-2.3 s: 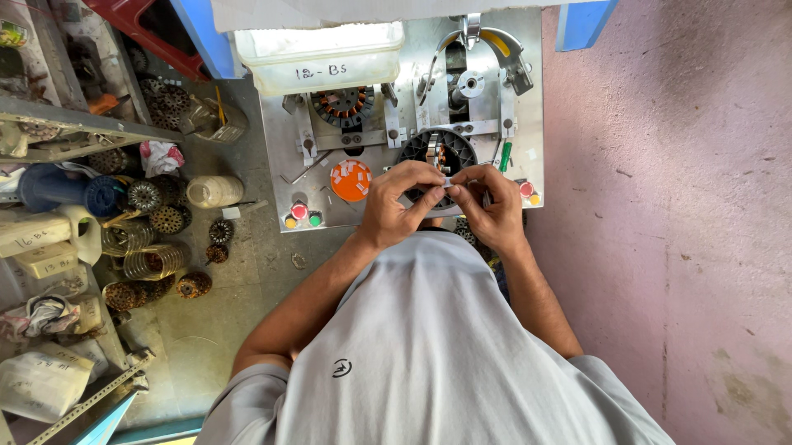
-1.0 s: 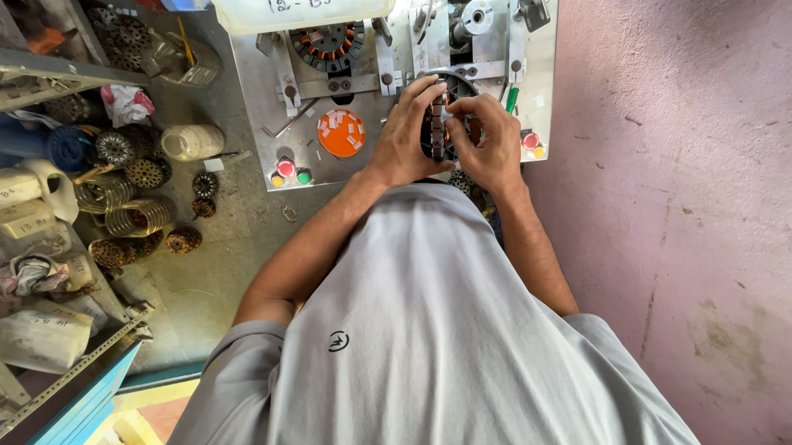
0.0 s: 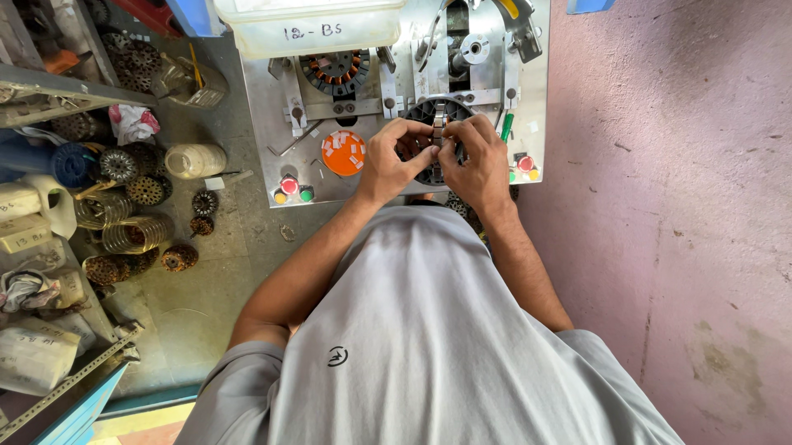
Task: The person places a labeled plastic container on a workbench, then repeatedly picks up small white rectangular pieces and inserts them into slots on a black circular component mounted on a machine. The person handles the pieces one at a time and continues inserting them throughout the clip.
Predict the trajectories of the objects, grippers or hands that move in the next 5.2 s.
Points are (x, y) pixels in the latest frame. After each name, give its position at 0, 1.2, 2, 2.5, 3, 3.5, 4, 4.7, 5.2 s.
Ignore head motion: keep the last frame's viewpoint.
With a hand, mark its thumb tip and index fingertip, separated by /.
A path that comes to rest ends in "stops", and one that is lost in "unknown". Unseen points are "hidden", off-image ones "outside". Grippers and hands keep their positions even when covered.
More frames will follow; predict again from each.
copper-wound metal stator: (439, 133) (441, 134) (443, 135) (438, 137) (439, 139) (438, 141) (438, 140) (429, 134) (425, 122)
left hand: (435, 150)/(430, 132) (436, 149)/(433, 136) (437, 150)/(432, 136) (435, 151)/(432, 136) (429, 141)/(431, 135) (428, 139)/(431, 136) (426, 139)/(430, 136) (418, 140)/(421, 137) (420, 147)/(414, 135)

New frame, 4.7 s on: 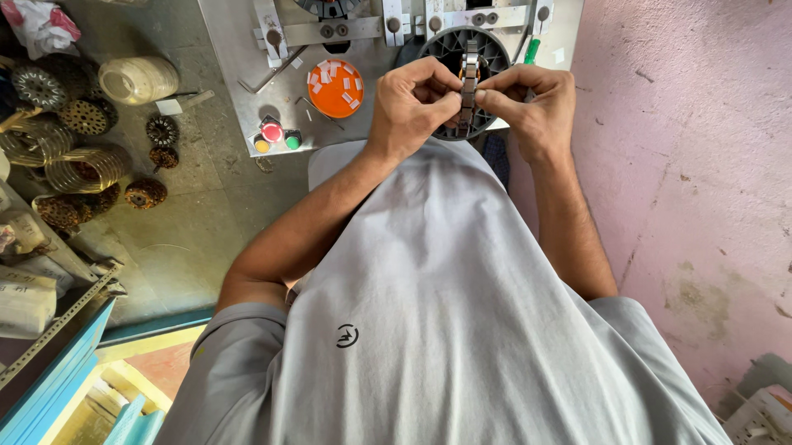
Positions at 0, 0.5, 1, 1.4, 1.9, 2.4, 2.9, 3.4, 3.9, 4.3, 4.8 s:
copper-wound metal stator: (469, 85) (466, 70) (468, 82) (470, 88) (469, 108) (466, 112) (465, 105) (470, 117) (475, 131) (480, 145) (480, 145)
small white rectangular piece: hidden hidden hidden hidden hidden hidden hidden hidden (538, 129) (508, 96) (526, 79)
left hand: (454, 91)/(458, 88) (458, 103)/(452, 88) (466, 130)/(459, 93) (465, 137)/(458, 102) (455, 114)/(456, 107) (449, 111)/(447, 103) (450, 111)/(445, 102) (506, 137)/(508, 116) (531, 134)/(527, 122) (507, 109)/(504, 92) (492, 100)/(513, 83)
right hand: (480, 93)/(484, 86) (481, 92)/(485, 85) (462, 112)/(471, 97) (466, 112)/(471, 101) (486, 90)/(476, 100) (472, 105)/(475, 99) (471, 109)/(474, 106) (557, 74)/(489, 63) (571, 78)/(507, 95) (516, 103)/(513, 99) (535, 83)/(527, 68)

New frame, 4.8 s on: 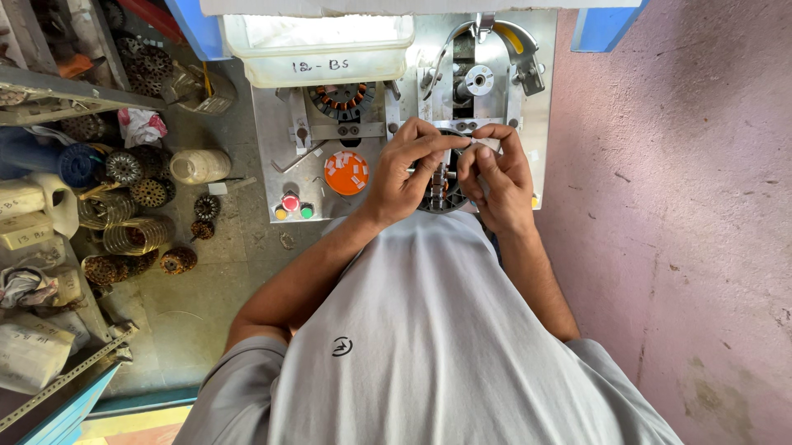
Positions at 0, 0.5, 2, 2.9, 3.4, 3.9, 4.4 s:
copper-wound metal stator: (438, 182) (438, 182) (445, 175) (452, 162) (450, 165) stops
small white rectangular piece: (474, 141) (454, 157) (455, 155) (457, 166) (455, 168) hidden hidden
left hand: (446, 151)/(462, 141) (451, 160)/(448, 157) (452, 214)/(453, 138) (452, 187)/(444, 144) (441, 171)/(441, 162) (440, 170)/(442, 162) (441, 174)/(444, 153)
right hand: (484, 147)/(478, 137) (459, 162)/(465, 156) (461, 158)/(462, 148) (461, 171)/(463, 167) (462, 170)/(466, 163) (456, 170)/(461, 166) (481, 155)/(480, 134)

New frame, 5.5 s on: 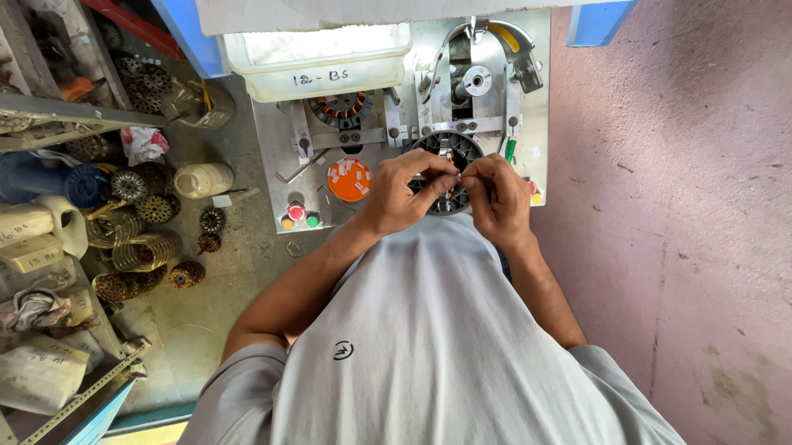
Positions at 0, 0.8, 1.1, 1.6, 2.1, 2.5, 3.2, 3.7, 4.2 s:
small white rectangular piece: (458, 176) (459, 170) (454, 180) (455, 158) (447, 168) (451, 174) (449, 174) hidden hidden
left hand: (452, 179)/(451, 171) (456, 178)/(453, 166) (450, 184)/(446, 182) (462, 217)/(448, 128) (458, 207)/(451, 148) (457, 215)/(454, 146) (436, 180)/(438, 171) stops
right hand: (466, 173)/(472, 171) (465, 175)/(471, 170) (453, 183)/(463, 183) (461, 162)/(464, 150) (455, 177)/(451, 169) (454, 177)/(458, 167) stops

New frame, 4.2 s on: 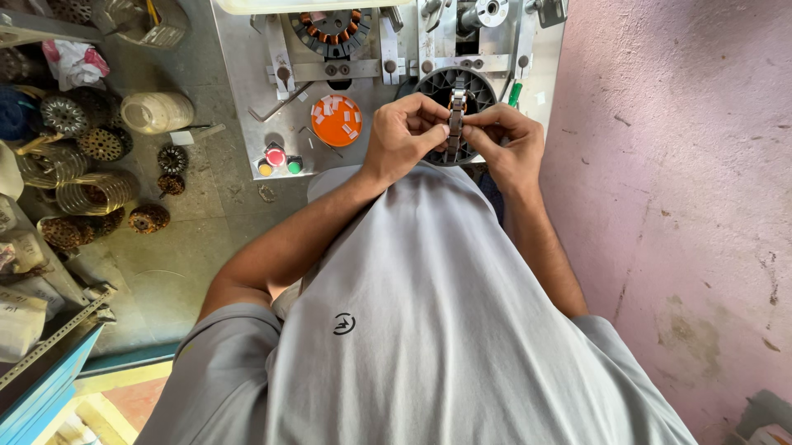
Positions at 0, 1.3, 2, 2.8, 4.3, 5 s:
copper-wound metal stator: (455, 121) hidden (459, 144) (459, 144) (458, 124) (458, 128)
small white rectangular piece: hidden hidden (469, 128) (473, 122) (482, 110) (465, 120)
left hand: (445, 127)/(446, 118) (494, 164)/(506, 161) (468, 108)/(468, 96) (470, 118)/(474, 112) (475, 168)/(464, 65) (469, 167)/(475, 81)
right hand: (464, 129)/(468, 121) (536, 90)/(469, 112) (472, 130)/(482, 128) (474, 129)/(484, 122) (485, 117)/(493, 102) (471, 122)/(470, 114)

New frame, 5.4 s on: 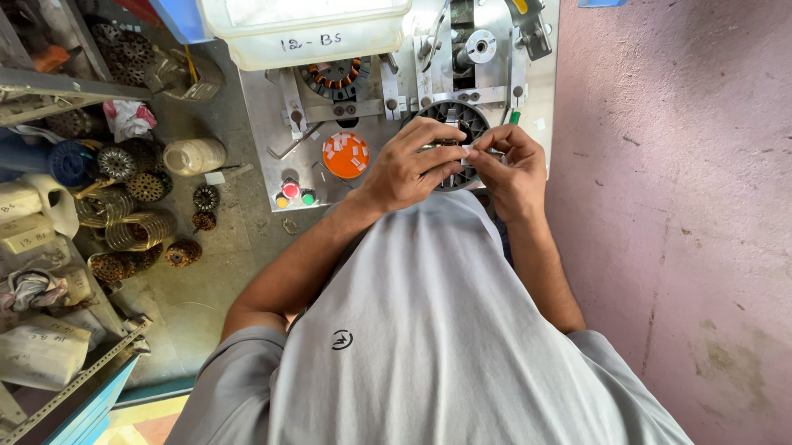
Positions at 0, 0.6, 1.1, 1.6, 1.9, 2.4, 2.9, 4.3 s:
left hand: (461, 168)/(466, 153) (462, 157)/(461, 150) (450, 163)/(450, 163) (447, 149)/(442, 128) (440, 148)/(439, 135) (442, 152)/(439, 141) (438, 149)/(441, 143) (466, 163)/(464, 158)
right hand: (472, 153)/(483, 147) (471, 155)/(478, 152) (458, 161)/(463, 149) (461, 144)/(465, 133) (460, 148)/(460, 141) (459, 146)/(464, 141) (463, 149)/(466, 142) (514, 128)/(454, 124)

